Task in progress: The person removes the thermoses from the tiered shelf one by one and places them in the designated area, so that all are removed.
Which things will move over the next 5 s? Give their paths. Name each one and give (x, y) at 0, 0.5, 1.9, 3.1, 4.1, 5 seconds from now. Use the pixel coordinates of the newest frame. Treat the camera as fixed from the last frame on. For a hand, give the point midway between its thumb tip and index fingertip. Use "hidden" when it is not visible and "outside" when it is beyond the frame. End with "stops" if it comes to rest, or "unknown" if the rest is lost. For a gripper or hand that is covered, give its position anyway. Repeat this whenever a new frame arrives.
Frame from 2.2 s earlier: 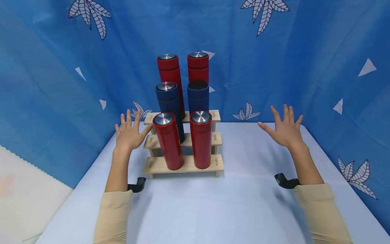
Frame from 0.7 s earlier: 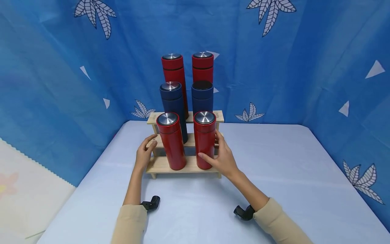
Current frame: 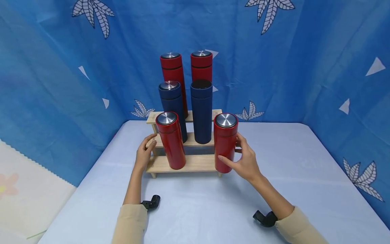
glossy red thermos: (225, 143) (250, 113) (238, 124) stops
glossy red thermos: (172, 141) (172, 141) (172, 141) (172, 141) (181, 147) (267, 109)
right hand: (227, 144) (250, 114) (240, 123) (183, 142) (184, 151) (267, 112)

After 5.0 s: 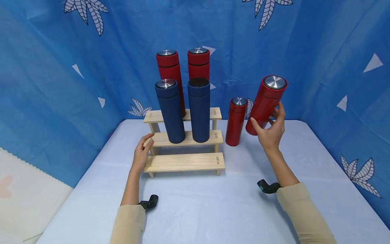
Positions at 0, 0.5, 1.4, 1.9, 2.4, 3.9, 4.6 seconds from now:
glossy red thermos: (265, 106) (263, 117) (261, 123) stops
blue thermos with black top: (199, 110) (199, 110) (199, 110) (199, 110) (199, 110) (219, 123) (291, 115)
right hand: (266, 110) (266, 119) (264, 124) (264, 124) (262, 115) (222, 126) (293, 118)

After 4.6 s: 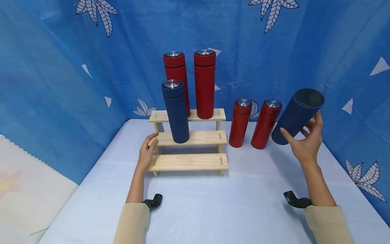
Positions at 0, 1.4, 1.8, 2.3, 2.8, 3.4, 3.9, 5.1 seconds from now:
blue thermos with black top: (296, 117) (295, 125) stops
blue thermos with silver top: (177, 112) (177, 112) (177, 112) (177, 112) (177, 112) (176, 111) (182, 116) (299, 133)
right hand: (298, 120) (301, 124) (298, 111) (223, 107) (189, 114) (178, 113) (185, 118) (303, 135)

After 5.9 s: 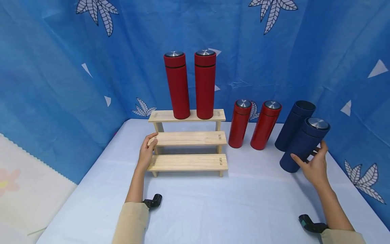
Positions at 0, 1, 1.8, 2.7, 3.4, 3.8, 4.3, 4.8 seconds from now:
matte red thermos: (205, 85) (205, 85) (205, 85) (208, 88) (236, 117) (273, 128) (276, 138) (275, 141)
right hand: (309, 148) (290, 123) (214, 85) (210, 93) (239, 124) (274, 133) (280, 143) (279, 145)

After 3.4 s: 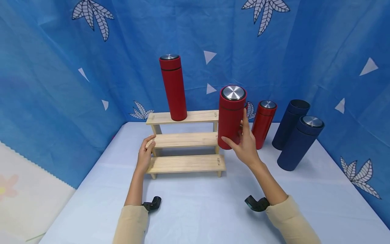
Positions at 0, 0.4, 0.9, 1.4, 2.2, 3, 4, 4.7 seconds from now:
matte red thermos: (231, 118) (267, 127) (272, 137) stops
right hand: (234, 125) (269, 133) (276, 142) stops

